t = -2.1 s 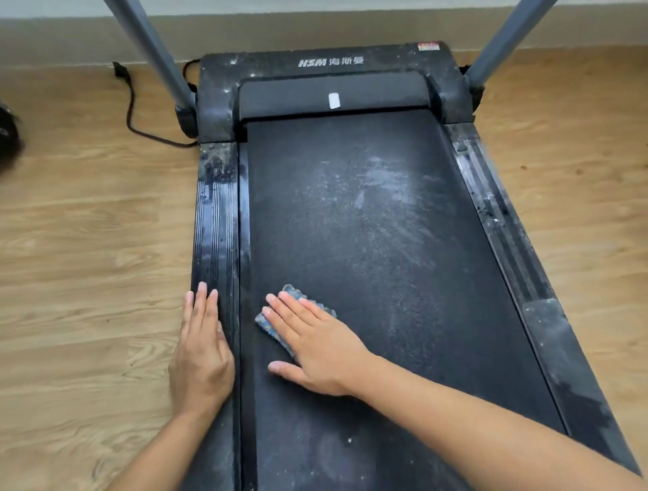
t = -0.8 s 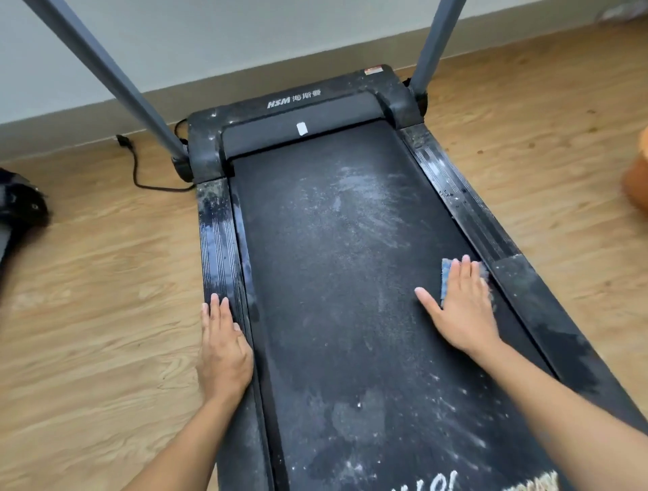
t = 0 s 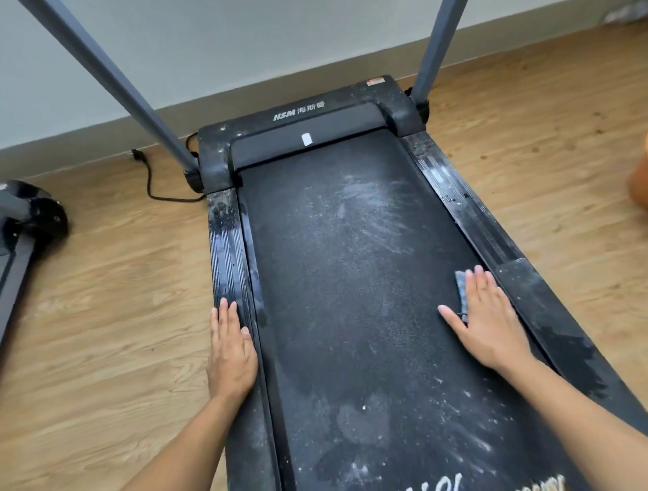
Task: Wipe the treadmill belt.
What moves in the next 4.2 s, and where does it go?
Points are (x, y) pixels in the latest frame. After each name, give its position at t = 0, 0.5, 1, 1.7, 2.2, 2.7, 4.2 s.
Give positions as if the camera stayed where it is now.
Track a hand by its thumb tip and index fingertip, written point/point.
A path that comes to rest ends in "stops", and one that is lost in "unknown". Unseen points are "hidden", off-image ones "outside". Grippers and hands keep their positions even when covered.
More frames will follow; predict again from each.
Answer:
blue-gray cleaning cloth: (472, 294) (292, 364) (385, 336) hidden hidden hidden hidden
left hand: (241, 330)/(231, 303) (246, 327)/(232, 301) (256, 336)/(240, 302) unknown
right hand: (442, 303)/(475, 271) (273, 410)/(274, 363) (412, 336)/(395, 341) unknown

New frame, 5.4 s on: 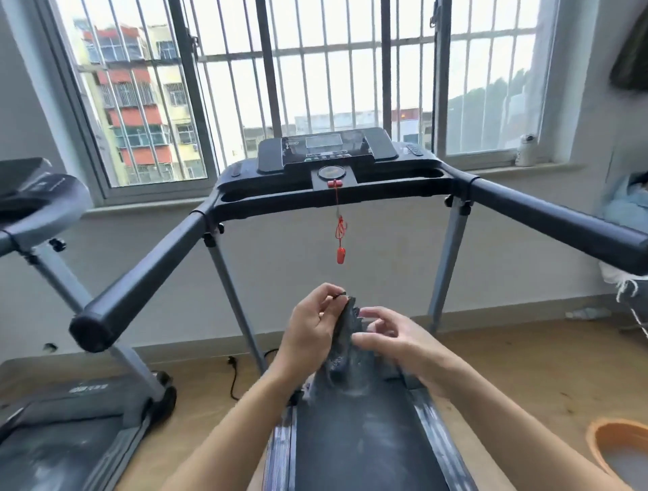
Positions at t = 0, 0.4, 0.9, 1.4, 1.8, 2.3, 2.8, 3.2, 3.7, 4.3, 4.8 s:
blue-gray cleaning cloth: (346, 339) (314, 389) (320, 446) outside outside outside outside outside outside outside outside
left hand: (345, 297)/(350, 306) (321, 339)/(316, 330) (284, 421)/(291, 415) (284, 444)/(285, 439) outside outside outside outside outside outside outside
right hand: (353, 338)/(355, 323) (298, 361)/(293, 354) (326, 413)/(341, 433) (313, 447)/(322, 436) outside outside outside outside outside outside outside

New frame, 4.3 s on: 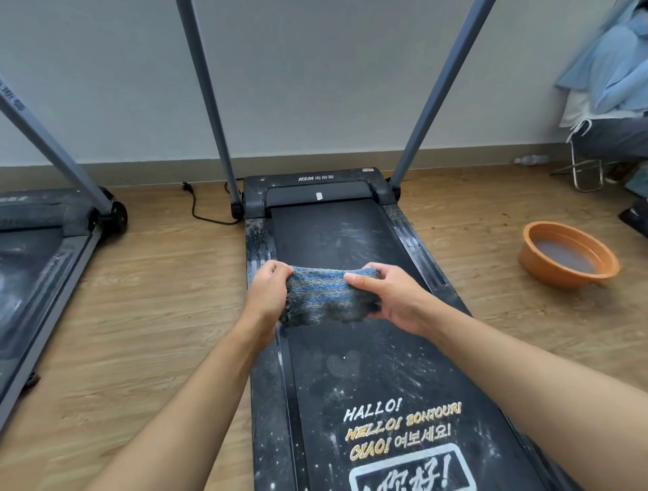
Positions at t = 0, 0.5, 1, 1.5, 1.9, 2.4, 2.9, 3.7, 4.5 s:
blue-gray cleaning cloth: (326, 295) (327, 299) (338, 327) (320, 346) (320, 346) (311, 331) (310, 403) (326, 344) (335, 328)
left hand: (291, 266)/(293, 274) (313, 267)/(313, 275) (318, 317)/(319, 324) (284, 426)/(266, 405) (288, 426)/(262, 402) (288, 426)/(263, 400) (278, 429)/(264, 403) stops
right hand: (344, 278)/(353, 278) (337, 253)/(333, 250) (341, 321)/(341, 315) (337, 326)/(334, 325) (352, 362)/(354, 354) (291, 342)/(305, 317) (303, 423)/(304, 390) (307, 350)/(327, 327) (307, 339)/(332, 313)

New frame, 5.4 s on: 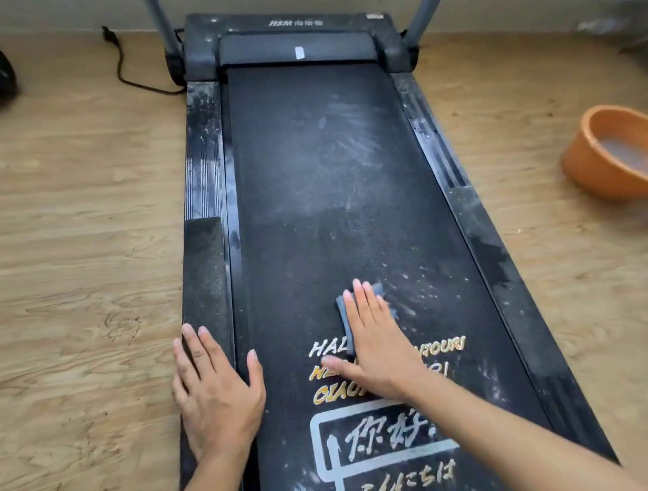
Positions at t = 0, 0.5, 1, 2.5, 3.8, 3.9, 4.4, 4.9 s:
blue-gray cleaning cloth: (362, 314) (342, 212) (306, 237) (404, 255) (445, 257) (465, 306) (425, 216) (451, 309)
right hand: (324, 355)/(351, 292) (298, 224)/(336, 194) (261, 262)/(293, 220) (360, 274)/(392, 235) (411, 270)/(434, 232) (429, 327)/(453, 278) (391, 225)/(421, 196) (462, 308)/(444, 289)

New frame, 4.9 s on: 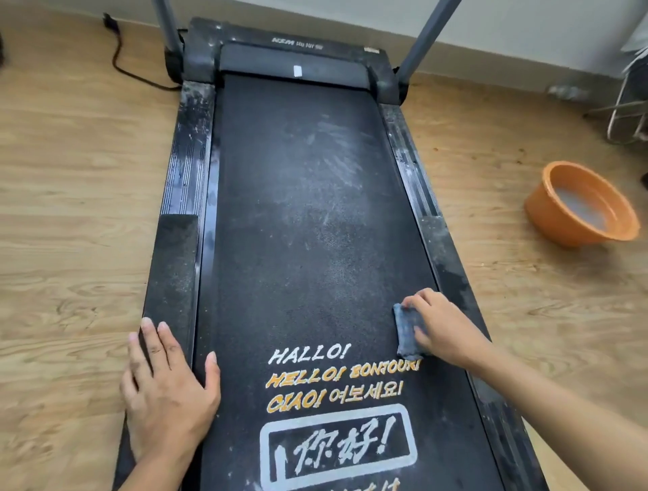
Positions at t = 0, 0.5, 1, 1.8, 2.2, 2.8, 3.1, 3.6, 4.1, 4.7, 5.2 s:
blue-gray cleaning cloth: (410, 329) (396, 224) (384, 229) (403, 239) (269, 242) (406, 258) (295, 264) (400, 271) (283, 302) (418, 291) (251, 331)
left hand: (207, 360)/(159, 332) (206, 353)/(159, 326) (206, 355)/(158, 329) (209, 355)/(164, 329) (210, 355)/(164, 329) (204, 363)/(166, 324) (198, 366)/(164, 325) (194, 366)/(164, 327) (185, 362)/(164, 327) (183, 367)/(162, 328) (176, 363)/(161, 327)
right hand: (421, 329)/(407, 310) (402, 249)/(407, 244) (339, 217)/(374, 206) (379, 237)/(404, 222) (222, 244)/(254, 217) (383, 255)/(411, 239) (243, 272)/(280, 241) (364, 270)/(387, 246) (234, 322)/(262, 280) (396, 291)/(421, 274) (200, 373)/(217, 319)

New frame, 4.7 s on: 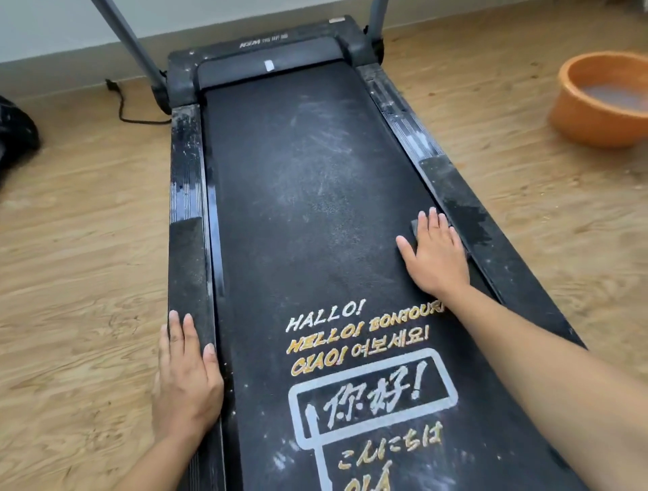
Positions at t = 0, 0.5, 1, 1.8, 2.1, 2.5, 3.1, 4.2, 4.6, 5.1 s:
blue-gray cleaning cloth: (429, 233) (265, 306) (448, 268) (269, 342) (451, 274) (370, 319) (423, 281) (371, 481) outside (377, 478)
left hand: (208, 346)/(186, 317) (202, 344)/(186, 317) (203, 348)/(185, 319) (193, 348)/(185, 320) (201, 346)/(185, 319) (196, 348)/(185, 320) (200, 347)/(189, 321) (252, 396)/(257, 358) outside outside
right hand: (404, 238)/(431, 216) (225, 350)/(232, 300) (423, 281)/(440, 245) (249, 403)/(242, 347) (413, 298)/(428, 258) (318, 326)/(357, 289) (382, 287)/(407, 255) (391, 448)/(387, 441) (370, 476)/(360, 430) (389, 448)/(381, 418)

